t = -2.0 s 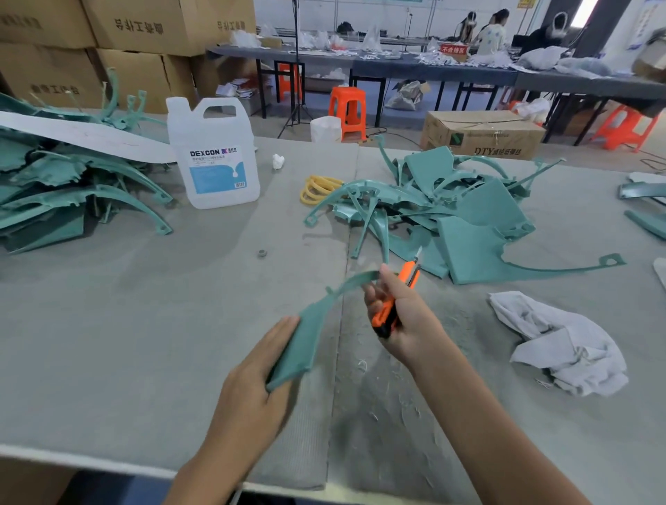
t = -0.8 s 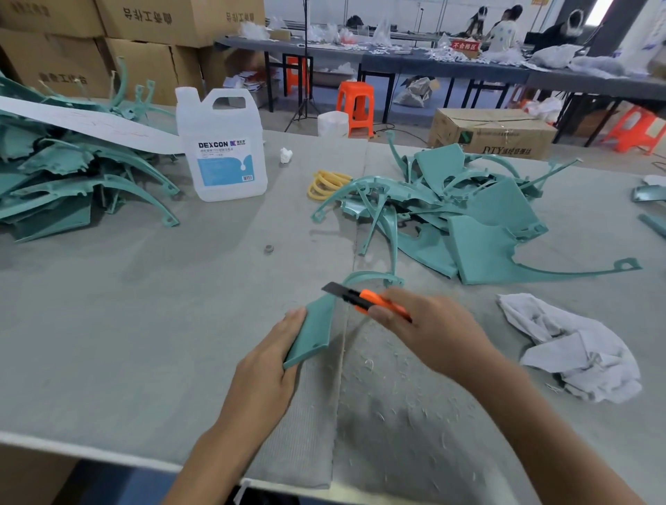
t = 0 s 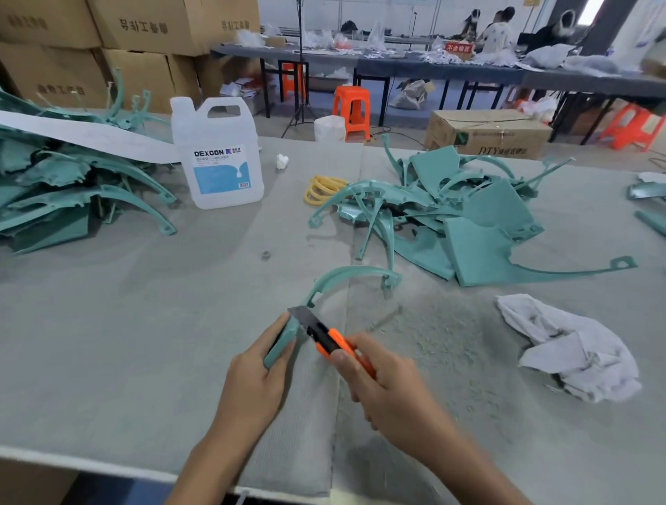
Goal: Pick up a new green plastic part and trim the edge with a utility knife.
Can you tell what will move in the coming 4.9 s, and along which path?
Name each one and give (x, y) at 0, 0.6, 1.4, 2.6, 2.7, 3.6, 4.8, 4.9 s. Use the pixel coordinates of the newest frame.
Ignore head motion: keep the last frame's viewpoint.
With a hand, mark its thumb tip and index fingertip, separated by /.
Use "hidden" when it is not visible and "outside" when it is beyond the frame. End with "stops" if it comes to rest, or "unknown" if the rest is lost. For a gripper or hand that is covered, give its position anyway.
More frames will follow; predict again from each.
green plastic part: (290, 331) (301, 329) (304, 332) (338, 315) (326, 312) (260, 279) (270, 296) (266, 293)
orange utility knife: (335, 344) (351, 303) (400, 283) hidden hidden (337, 390) (355, 391) (351, 391)
left hand: (291, 337)/(292, 314) (298, 343)/(293, 312) (299, 350)/(295, 316) (325, 361)/(316, 324) (274, 342)/(329, 334) (237, 291)/(259, 330) (246, 304)/(271, 339) (241, 304)/(269, 334)
right hand: (336, 354)/(337, 359) (351, 310)/(360, 319) (406, 284)/(420, 297) (377, 266)/(387, 249) (397, 277)/(398, 247) (340, 405)/(340, 377) (341, 401)/(334, 378) (341, 405)/(333, 373)

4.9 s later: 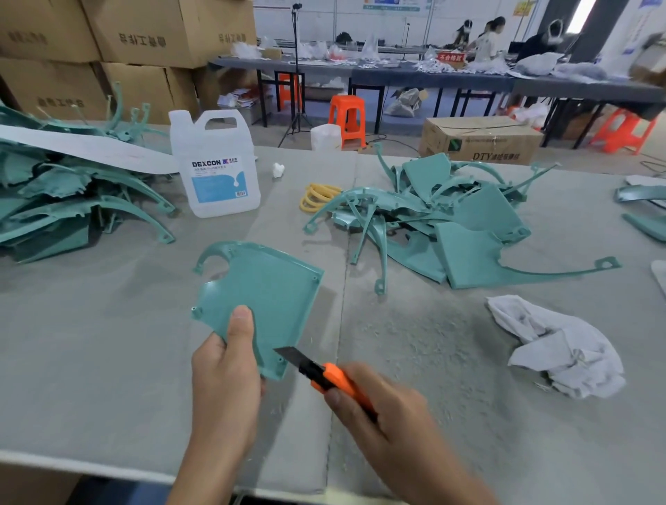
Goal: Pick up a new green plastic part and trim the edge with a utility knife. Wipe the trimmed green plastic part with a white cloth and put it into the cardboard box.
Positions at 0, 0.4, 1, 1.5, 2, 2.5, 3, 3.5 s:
green plastic part: (261, 298) (284, 319) (279, 352) (282, 349) (277, 344) (332, 387) (299, 331) (286, 301)
orange utility knife: (332, 378) (384, 294) (371, 302) (396, 341) (419, 356) stops
white cloth: (560, 347) (560, 347) (560, 347) (560, 347) (547, 325) (306, 286) (296, 285) (314, 307)
left hand: (237, 308)/(264, 337) (254, 330)/(274, 340) (237, 365)/(275, 364) (251, 359)/(276, 352) (254, 351)/(273, 331) (330, 336)/(350, 320) (326, 324)/(345, 308) (308, 327)/(317, 303)
right hand: (332, 402)/(326, 374) (381, 302)/(381, 315) (373, 315)/(372, 325) (409, 336)/(411, 318) (571, 340)/(572, 312) (332, 287)/(338, 301) (322, 298)/(310, 299) (311, 313)/(297, 314)

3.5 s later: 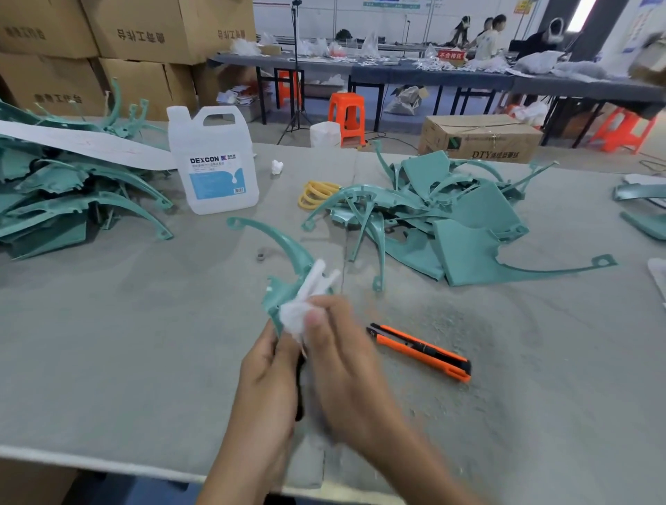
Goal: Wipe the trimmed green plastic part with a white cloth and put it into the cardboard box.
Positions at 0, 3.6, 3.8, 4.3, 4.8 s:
green plastic part: (283, 297) (322, 406) (293, 398) (26, 504) outside
white cloth: (308, 300) (488, 289) (493, 322) hidden hidden
left hand: (305, 323)/(314, 299) (283, 385)/(312, 373) (247, 382)/(273, 374) outside outside
right hand: (308, 308)/(294, 310) (472, 292)/(484, 273) (349, 386)/(337, 366) (261, 438)/(236, 400) (336, 397)/(330, 373)

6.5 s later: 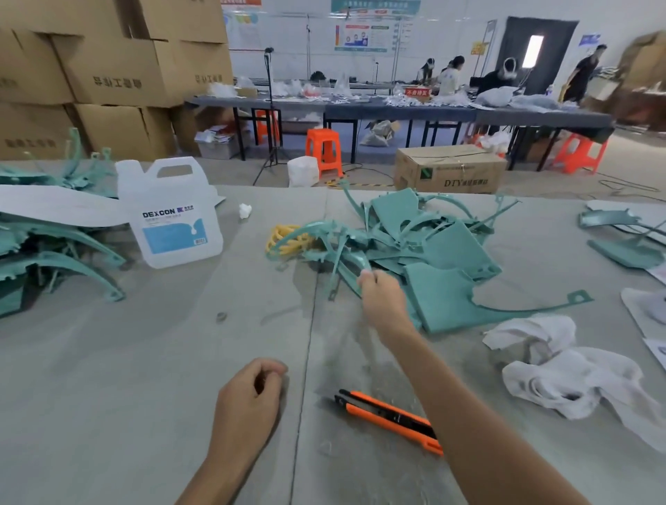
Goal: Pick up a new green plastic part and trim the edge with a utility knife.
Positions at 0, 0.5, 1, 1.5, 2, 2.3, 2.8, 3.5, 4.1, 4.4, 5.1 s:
orange utility knife: (389, 419) (389, 419) (389, 419) (389, 419) (389, 419) (389, 419) (379, 402) (318, 453) (282, 490) (286, 486) (295, 337)
green plastic part: (338, 250) (387, 223) (349, 251) (356, 299) (382, 321) (269, 378) (254, 467) (253, 420) (247, 416) (249, 418) (216, 470)
green plastic part: (442, 298) (442, 298) (442, 298) (443, 305) (444, 327) stops
left hand: (273, 378)/(285, 377) (274, 378)/(286, 379) (336, 276)/(321, 243) (324, 317)/(323, 294) (311, 333)/(326, 308) (261, 411)/(251, 417) outside/(214, 422) (242, 456)/(247, 417) (226, 462)/(239, 434) (233, 459)/(247, 446) outside/(215, 493)
right hand: (367, 272)/(362, 291) (418, 249)/(425, 267) (389, 293)/(391, 310) (407, 339)/(416, 356) (540, 361)/(500, 381) (413, 392)/(402, 381) (390, 416)/(394, 398) (337, 494)/(323, 456) outside/(292, 491) outside/(293, 494) (301, 348)/(309, 349)

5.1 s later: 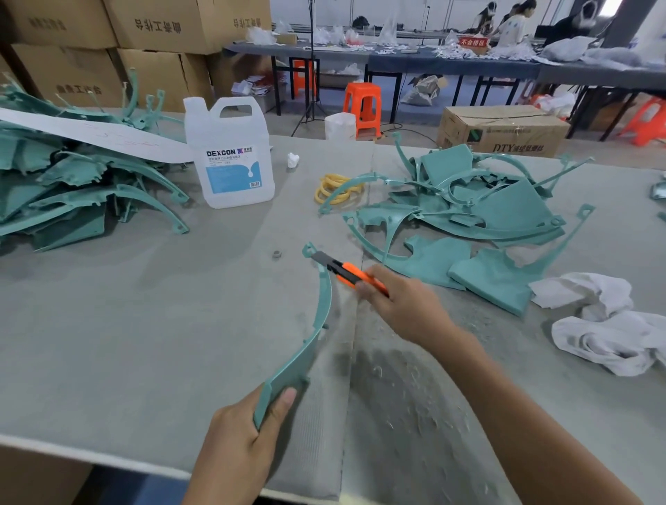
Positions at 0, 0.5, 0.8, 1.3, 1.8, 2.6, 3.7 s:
orange utility knife: (354, 275) (375, 255) (349, 357) (356, 282) (382, 262) (444, 295) (402, 301)
green plastic part: (293, 370) (284, 371) (291, 366) (289, 359) (307, 360) (349, 384) (320, 384)
left hand: (288, 398)/(293, 387) (282, 394)/(289, 409) (290, 384)/(297, 395) (285, 382)/(294, 388) (302, 390)/(311, 370) (295, 374)/(323, 363) (294, 381)/(291, 353)
right hand: (360, 284)/(365, 287) (375, 265)/(372, 266) (357, 379)/(337, 338) (362, 290)/(346, 265) (373, 239)/(368, 253) (433, 274)/(417, 276) (403, 305)/(407, 299)

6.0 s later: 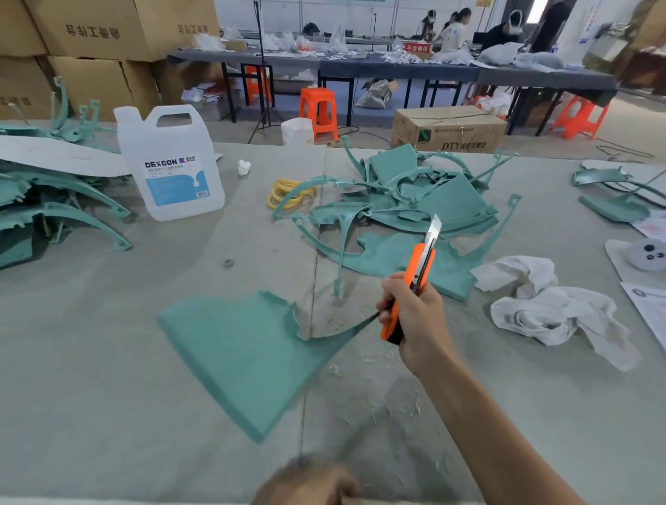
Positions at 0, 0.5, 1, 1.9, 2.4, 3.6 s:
orange utility knife: (414, 281) (383, 293) (381, 317) (383, 307) (414, 292) (398, 324)
green plastic part: (250, 354) (220, 372) (228, 335) stops
left hand: (313, 386)/(300, 386) (332, 342)/(339, 330) (326, 329)/(338, 320) stops
right hand: (383, 287)/(389, 285) (355, 296)/(360, 291) (383, 324)/(382, 310) (384, 306)/(387, 312) (417, 291)/(422, 297) (399, 308)/(381, 293)

